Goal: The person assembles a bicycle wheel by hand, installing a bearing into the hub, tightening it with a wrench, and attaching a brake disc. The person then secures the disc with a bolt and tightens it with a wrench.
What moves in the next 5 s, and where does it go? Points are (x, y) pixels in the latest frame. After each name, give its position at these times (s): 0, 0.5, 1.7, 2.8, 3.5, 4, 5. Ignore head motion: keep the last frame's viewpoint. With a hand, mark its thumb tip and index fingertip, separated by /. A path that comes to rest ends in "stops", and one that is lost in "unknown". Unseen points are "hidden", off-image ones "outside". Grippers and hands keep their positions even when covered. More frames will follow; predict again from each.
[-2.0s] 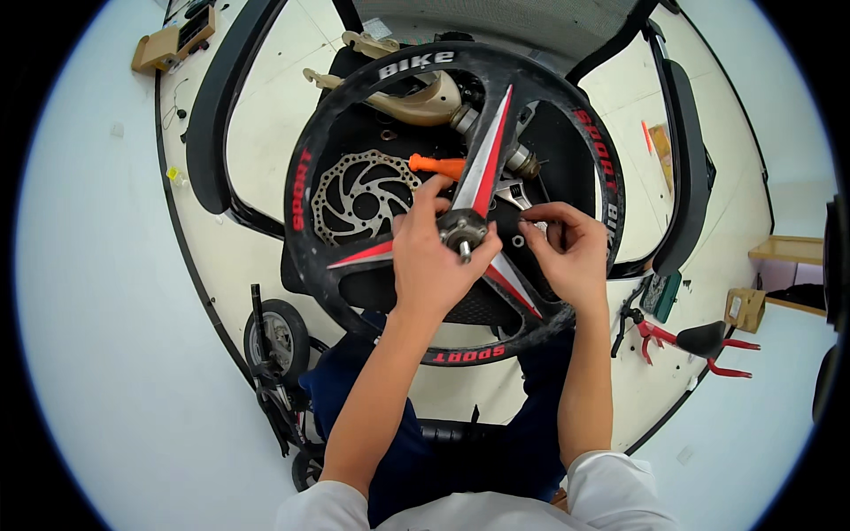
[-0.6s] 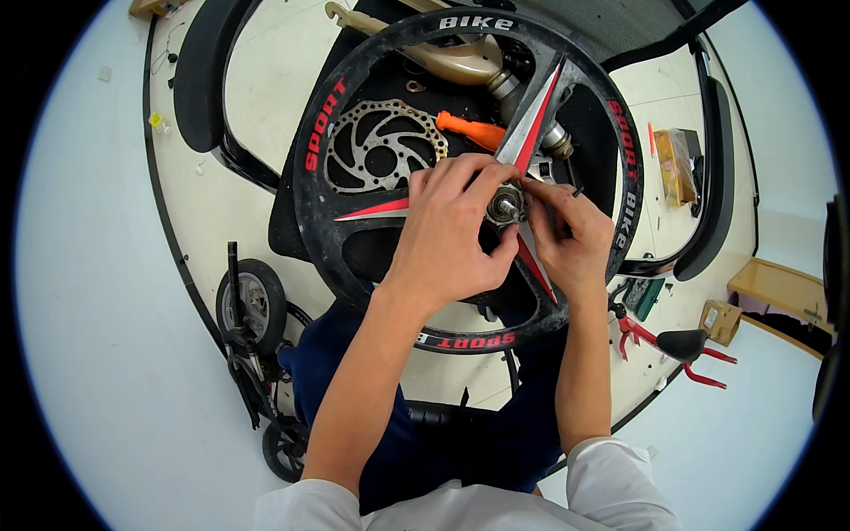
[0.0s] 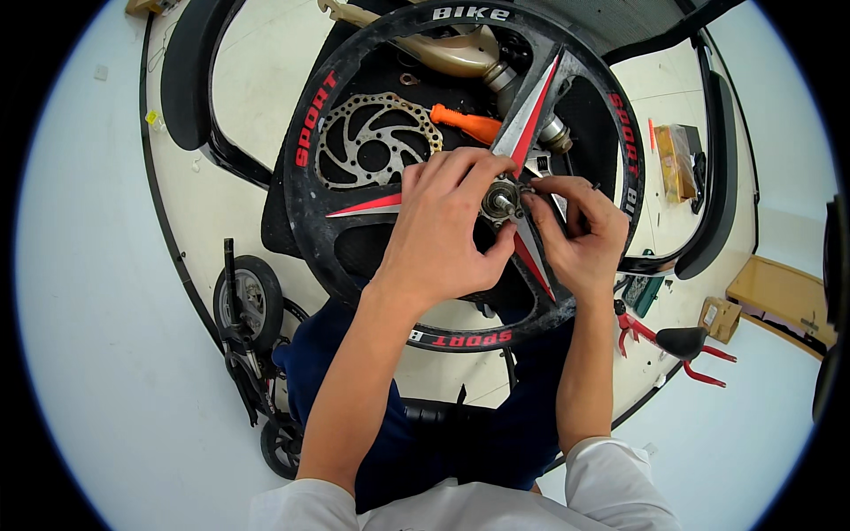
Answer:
black hex key: (592, 187) (585, 190) hidden hidden (573, 172) (578, 209) (586, 191)
left hand: (499, 226)/(508, 170) (497, 229)/(503, 166) (502, 226)/(506, 169) (505, 231)/(516, 180) (521, 202)/(526, 183) stops
right hand: (536, 199)/(540, 184) (529, 196)/(533, 185) (523, 199)/(531, 181) (530, 201)/(534, 189) (575, 187)/(573, 153) (617, 178)/(604, 150) (635, 174)/(625, 156)

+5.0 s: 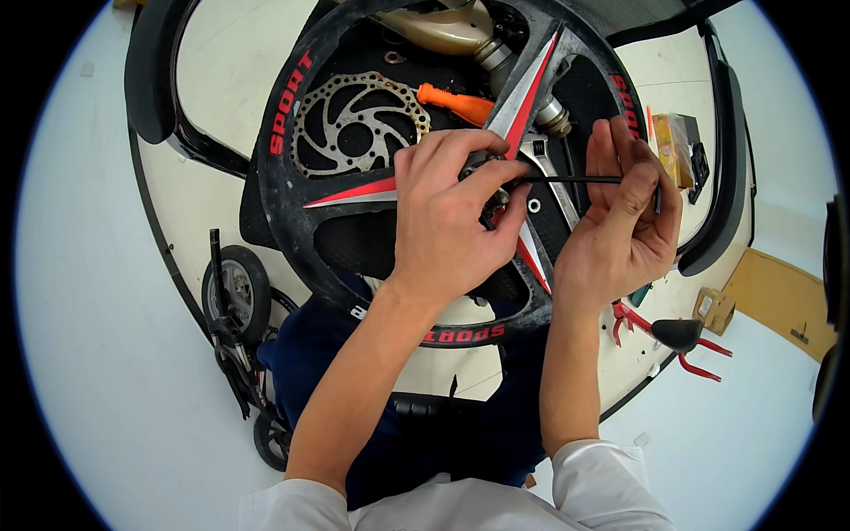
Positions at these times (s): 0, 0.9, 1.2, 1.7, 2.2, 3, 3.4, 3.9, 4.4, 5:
black hex key: (588, 179) (571, 216) (589, 219) (569, 185) (588, 200) (593, 207) (586, 216) (588, 232) (608, 209) (600, 218)
right hand: (643, 163)/(632, 142) (539, 189)/(553, 168) (532, 194)/(542, 170) (535, 191)/(550, 163) (542, 187)/(563, 169) (541, 185)/(547, 161) (545, 197)/(559, 165) (603, 226)/(537, 217) (662, 240)/(564, 213) (607, 232)/(559, 207)

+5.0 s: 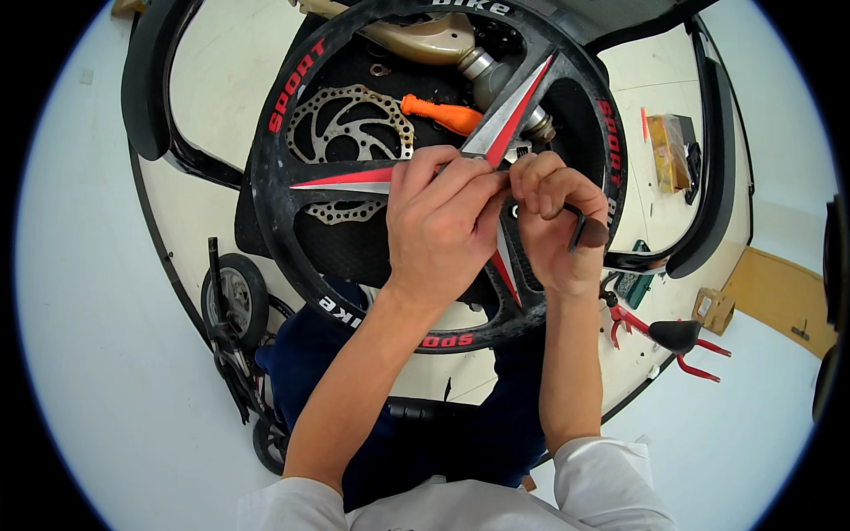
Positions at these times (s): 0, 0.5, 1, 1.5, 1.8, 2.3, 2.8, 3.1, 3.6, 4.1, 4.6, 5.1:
silver brake disc: (348, 151) (348, 151) (348, 151) (348, 151) (348, 151) (348, 151) (348, 151) (348, 151) (348, 151) (348, 151) (347, 156) (387, 122)
black hex key: (578, 223) (558, 203) (532, 168) (541, 172) (546, 175) (554, 180) (533, 167) hidden hidden hidden hidden (556, 161)
left hand: (486, 194)/(494, 181) (502, 208)/(504, 170) (458, 225)/(460, 169) (455, 222)/(455, 170) (450, 191)/(451, 165) (436, 169)/(445, 154) (442, 180)/(447, 166) (444, 180)/(445, 167) (415, 172)/(410, 166) (330, 112)/(350, 96) (336, 114)/(348, 93) (375, 82)/(376, 59)
right hand: (582, 238)/(538, 213) (642, 185)/(602, 196) (532, 174)/(523, 192) (509, 192)/(512, 184) (505, 199)/(512, 188) (517, 188)/(522, 178) (540, 172)/(520, 172) (516, 182)/(510, 173) (514, 191)/(511, 181) (511, 183)/(511, 176) (498, 193)/(505, 157) (487, 197)/(488, 170)

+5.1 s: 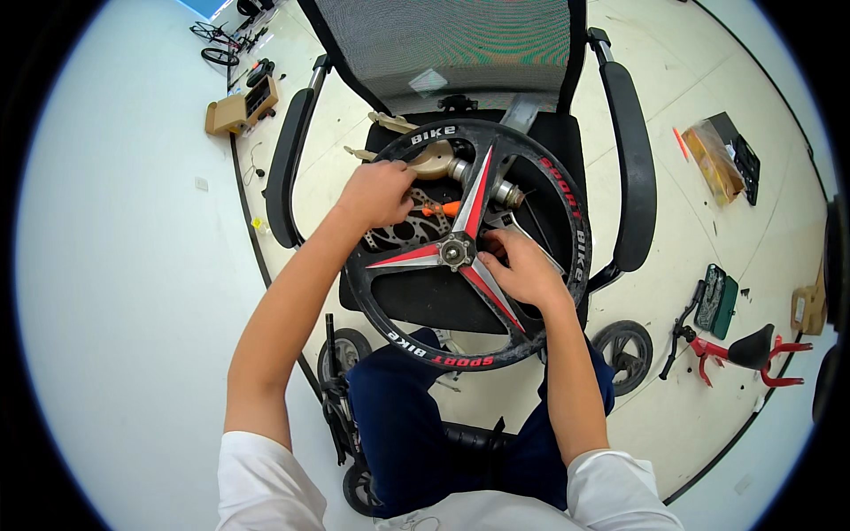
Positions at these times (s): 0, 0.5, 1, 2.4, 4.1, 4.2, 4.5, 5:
silver brake disc: (405, 223) (423, 169) (450, 258) (451, 253) (463, 261) (463, 261) (462, 252) (460, 254)
left hand: (404, 200)/(401, 185) (389, 185)/(368, 179) (411, 252)/(402, 255) (405, 240)/(403, 242) (400, 244)/(401, 245) (401, 244)/(402, 245) (396, 242)/(404, 241) (418, 255)/(420, 252)
right hand: (484, 255)/(489, 238) (498, 220)/(509, 188) (498, 239)/(503, 253) (504, 234)/(498, 212) (509, 266)/(511, 263) (509, 273)/(510, 273) (428, 372)/(428, 367) (515, 260)/(523, 247)

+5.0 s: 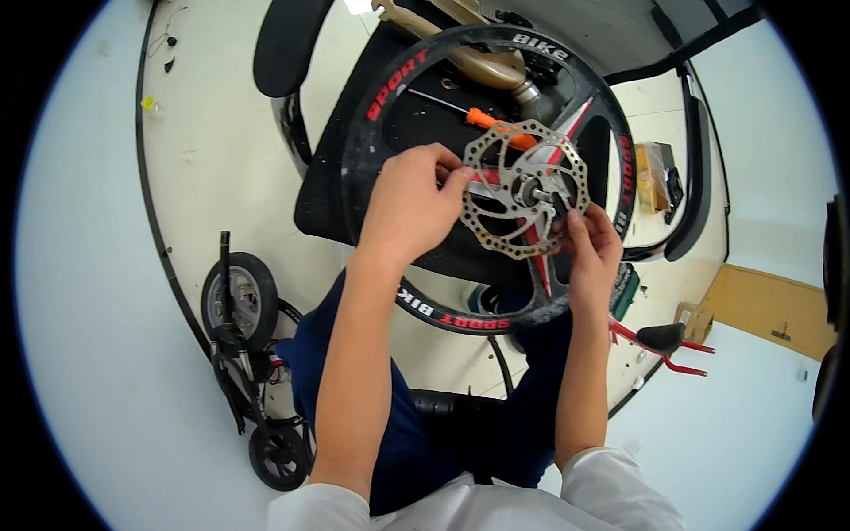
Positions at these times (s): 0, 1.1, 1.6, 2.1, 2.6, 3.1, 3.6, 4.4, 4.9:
left hand: (465, 172)/(455, 168) (441, 144)/(434, 139) (453, 132)/(456, 132) (444, 126)/(441, 124) (450, 160)/(446, 160) (436, 146)/(428, 150) (429, 141)/(422, 145) (360, 116)/(373, 142) (473, 161)/(458, 169)
right hand: (571, 214)/(570, 202) (580, 226)/(582, 216) (514, 319)/(508, 305) (551, 255)/(542, 262) (592, 204)/(590, 196) (558, 214)/(554, 212) (575, 229)/(572, 224) (428, 444)/(431, 437) (569, 189)/(571, 186)

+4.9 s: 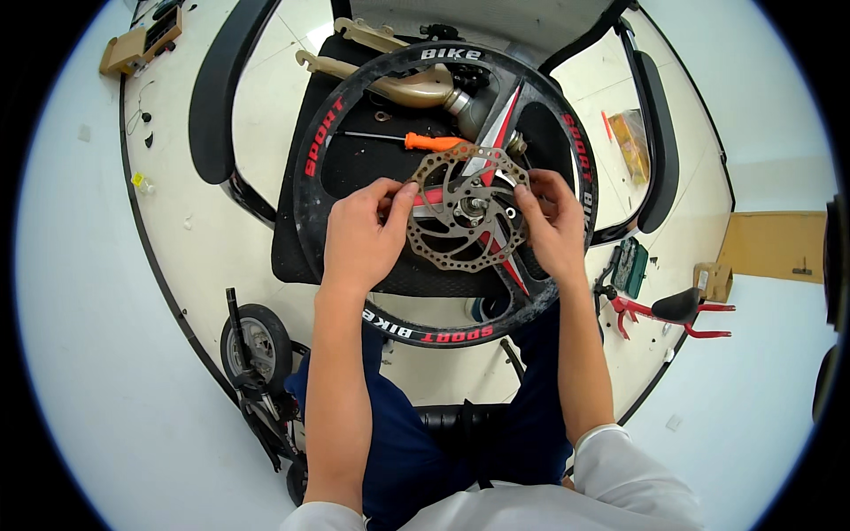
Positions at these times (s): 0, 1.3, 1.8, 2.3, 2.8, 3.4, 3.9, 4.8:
silver brake disc: (469, 208) (463, 200) (483, 225) (465, 207) (470, 202) (441, 210) (437, 207) (449, 187)
left hand: (412, 188)/(404, 198) (386, 166)/(392, 189) (329, 175)/(351, 197) (406, 196)/(399, 207) (418, 185)/(413, 199) (302, 298)/(303, 297) (344, 277)/(316, 277) (360, 275)/(350, 279)
right hand: (519, 188)/(524, 184) (510, 171)/(504, 150) (468, 434)/(466, 426) (512, 191)/(511, 186) (514, 172)/(509, 152) (478, 169)/(472, 150) (464, 153)/(450, 139) (527, 218)/(515, 214)

